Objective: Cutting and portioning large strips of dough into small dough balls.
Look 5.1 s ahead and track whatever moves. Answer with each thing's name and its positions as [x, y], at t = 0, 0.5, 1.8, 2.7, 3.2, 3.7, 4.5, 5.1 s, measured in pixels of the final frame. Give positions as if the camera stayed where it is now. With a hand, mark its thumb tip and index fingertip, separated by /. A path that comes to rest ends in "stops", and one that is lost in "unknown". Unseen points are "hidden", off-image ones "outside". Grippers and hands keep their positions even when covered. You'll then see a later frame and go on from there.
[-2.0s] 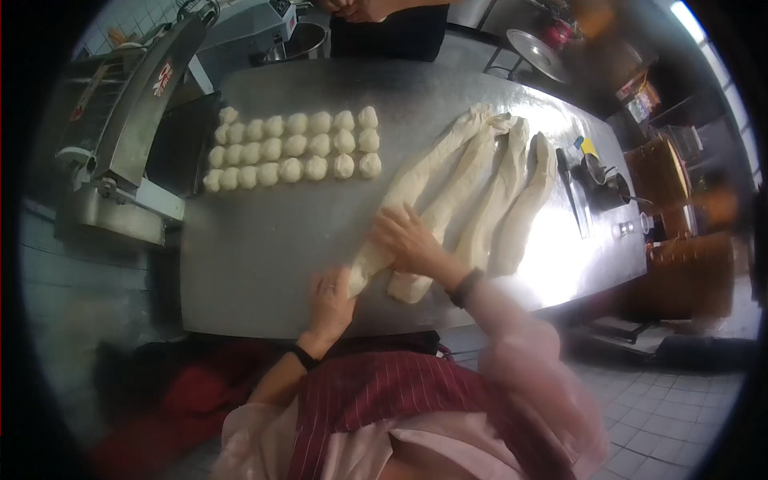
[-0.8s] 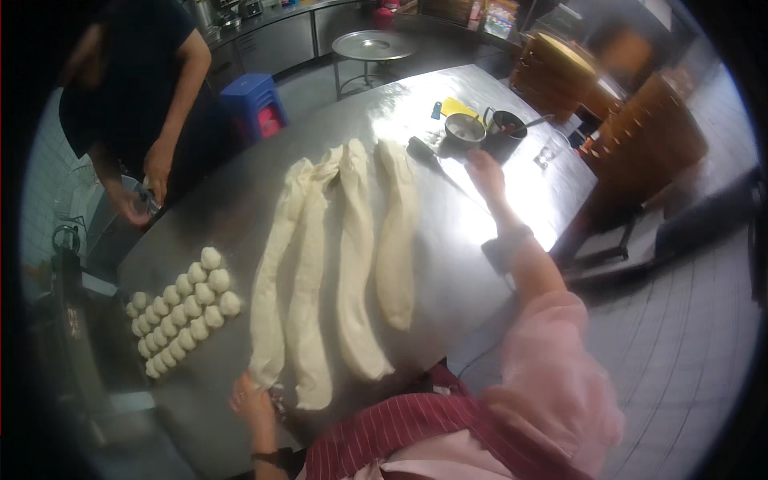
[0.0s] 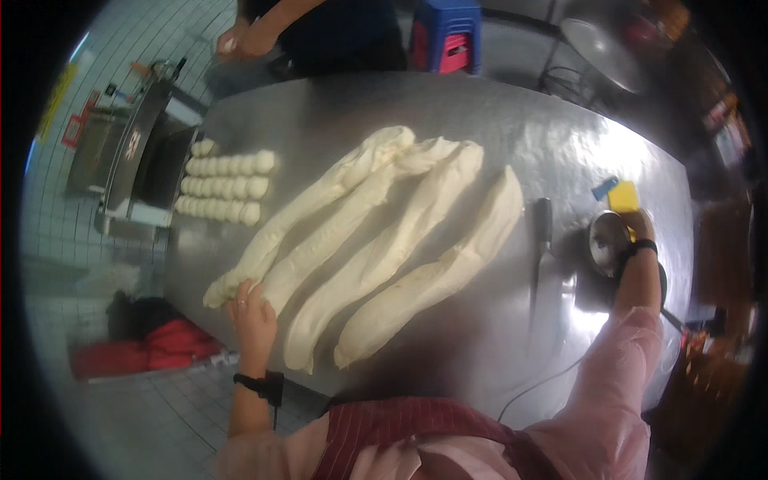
yellow plastic dough scraper: [623, 197] [632, 198] [291, 293] [231, 287] [234, 308] [256, 281] [298, 225] [310, 228]
long dough strip: [300, 210] [300, 210] [312, 225] [303, 246] [282, 245] [310, 233] [308, 211] [318, 218]
left hand: [263, 305]/[257, 284] [268, 311]/[265, 296] [248, 277]/[240, 256] [222, 272]/[221, 256] [208, 271]/[206, 250] [225, 258]/[225, 230] [229, 276]/[233, 259] [301, 220]/[305, 183]
right hand: [617, 216]/[626, 218] [626, 207]/[632, 202] [304, 287]/[323, 278] [248, 286]/[257, 281] [248, 315]/[260, 312] [276, 288]/[289, 281] [329, 225]/[345, 221] [346, 218]/[360, 222]

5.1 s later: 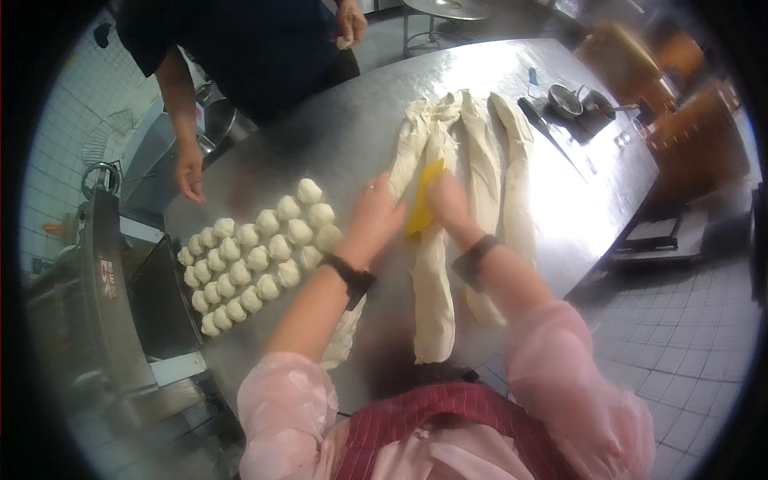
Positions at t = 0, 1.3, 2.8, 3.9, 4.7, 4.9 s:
yellow plastic dough scraper: [424, 198] [432, 122] [549, 303] [557, 296] stops
long dough strip: [374, 228] [380, 206] [360, 414] [411, 390] [358, 445] [336, 425]
left hand: [403, 203]/[384, 172] [389, 185]/[384, 171] [312, 446]/[337, 412] [378, 393]/[380, 354] [227, 400]/[224, 387] [227, 415]/[216, 401]
right hand: [432, 181]/[438, 182] [439, 109]/[445, 109] [567, 290]/[562, 281] [465, 400]/[464, 368] [558, 453]/[583, 400] [479, 440]/[520, 380]

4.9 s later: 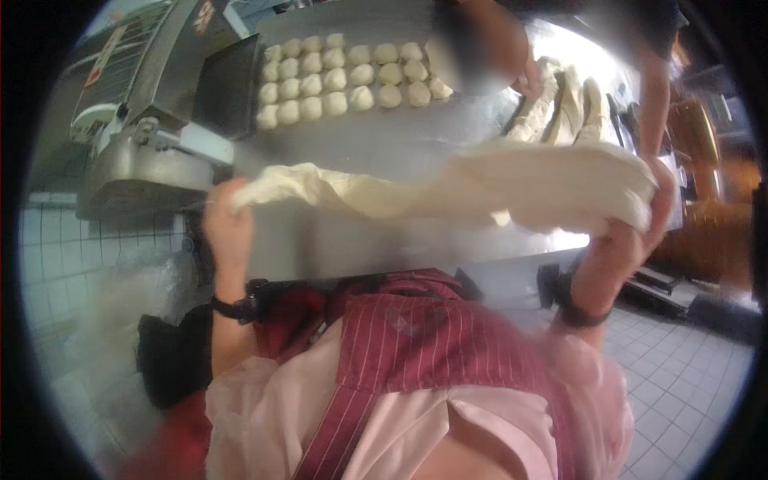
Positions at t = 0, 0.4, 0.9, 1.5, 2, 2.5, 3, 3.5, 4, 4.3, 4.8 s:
long dough strip: [438, 192] [368, 195] [368, 189] [344, 171] [344, 168] [343, 175] [383, 168] [411, 192] [402, 208] [364, 180] [352, 182]
left hand: [239, 205]/[239, 181] [303, 222]/[296, 190] [289, 220]/[291, 206] [308, 219]/[308, 195] [293, 217]/[300, 194] [297, 211]/[300, 180] [313, 212]/[314, 192] [327, 175]/[325, 155] [330, 279]/[330, 256] [271, 181]/[261, 167] [259, 222]/[252, 207]
right hand: [606, 205]/[635, 161] [426, 158]/[435, 127] [403, 173]/[390, 153] [344, 208]/[331, 191] [341, 190]/[335, 169] [357, 179]/[347, 153] [472, 150]/[480, 124] [494, 169]/[476, 130] [361, 256]/[342, 239] [299, 140]/[300, 118] [272, 209]/[264, 185]

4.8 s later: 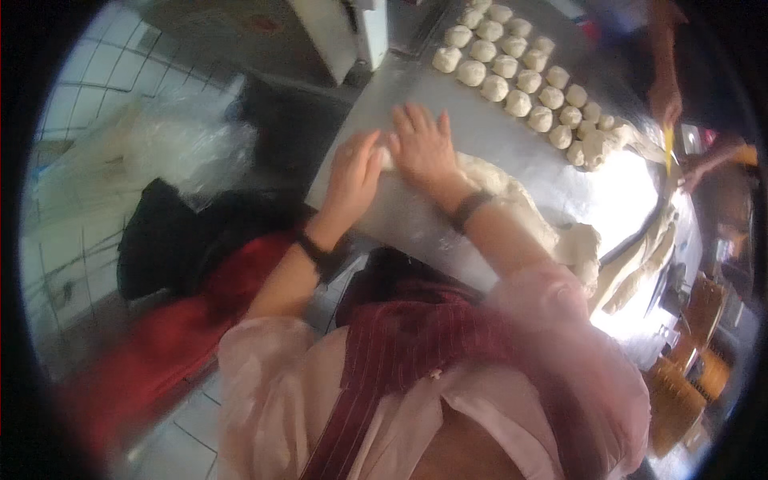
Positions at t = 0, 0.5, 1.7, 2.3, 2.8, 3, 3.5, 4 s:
long dough strip: [504, 192] [523, 207] stops
left hand: [378, 154]/[378, 131] [335, 104]/[354, 91] [405, 78]/[408, 73] [376, 102]/[385, 95] [491, 186]/[492, 173] [534, 237]/[537, 206] [543, 230]/[541, 227] [533, 233]/[534, 230]
right hand: [390, 145]/[395, 116] [393, 238]/[379, 205] [416, 265]/[412, 241] [410, 283]/[406, 263] [572, 91]/[556, 81] [575, 91]/[562, 77] [531, 91]/[529, 78] [507, 67]/[497, 62]

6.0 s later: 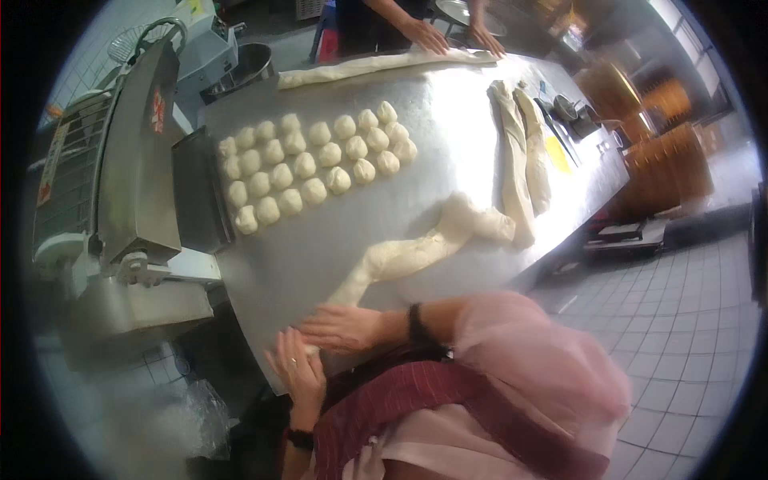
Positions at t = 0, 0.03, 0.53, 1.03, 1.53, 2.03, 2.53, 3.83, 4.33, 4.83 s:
long dough strip: [402, 257] [397, 258] [389, 261] [364, 254] [350, 271] [360, 250] [366, 250] [343, 273] [340, 277] [330, 345]
left hand: [311, 347]/[300, 330] [303, 341]/[291, 325] [318, 292]/[305, 275] [287, 287]/[269, 272] [272, 307]/[254, 295] [294, 351]/[284, 338] [320, 307]/[301, 299] [255, 355]/[234, 351] [302, 390]/[291, 385] [332, 340]/[310, 331]
right hand: [332, 355]/[305, 337] [320, 347]/[295, 326] [358, 253]/[355, 226] [359, 217]/[355, 191] [364, 255]/[349, 233] [398, 226]/[379, 207] [357, 242]/[337, 232] [316, 368]/[296, 359] [306, 367]/[280, 360] [311, 388]/[273, 391]

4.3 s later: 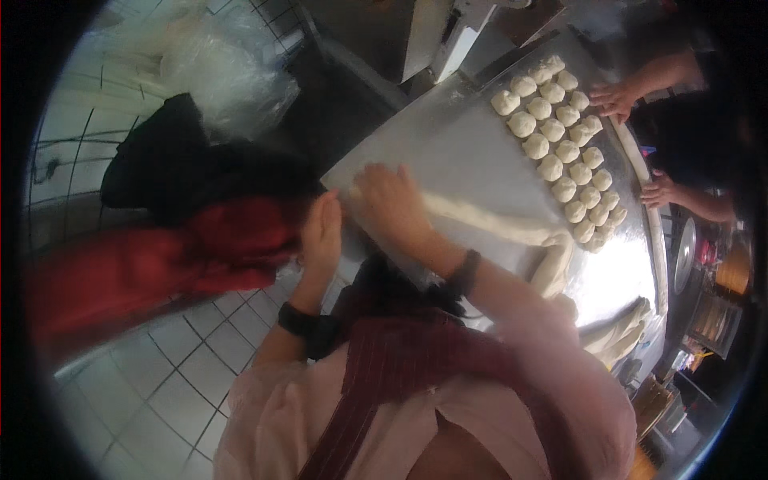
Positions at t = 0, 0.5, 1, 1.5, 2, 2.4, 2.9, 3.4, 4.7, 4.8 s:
long dough strip: [498, 224] [500, 246] [503, 262] [503, 259] [527, 253] [552, 242] [550, 244] [512, 253] [526, 253] [523, 253]
small dough piece: hidden hidden hidden hidden hidden hidden [432, 187] [367, 191] [371, 178] [367, 181]
left hand: [333, 206]/[332, 190] [432, 234]/[429, 204] [426, 249]/[409, 208] [420, 247]/[423, 221] [405, 248]/[410, 231] [389, 233]/[390, 220] [385, 229]/[393, 234] [363, 244]/[374, 249] [367, 221]/[381, 218] [368, 219]/[381, 214]
right hand: [363, 203]/[362, 171] [381, 231]/[368, 185] [392, 227]/[386, 202] [391, 239]/[389, 223] [383, 242]/[384, 223] [379, 226]/[378, 216] [428, 198]/[431, 179] [373, 197]/[370, 179] [374, 183]/[371, 168] [379, 184]/[375, 167]

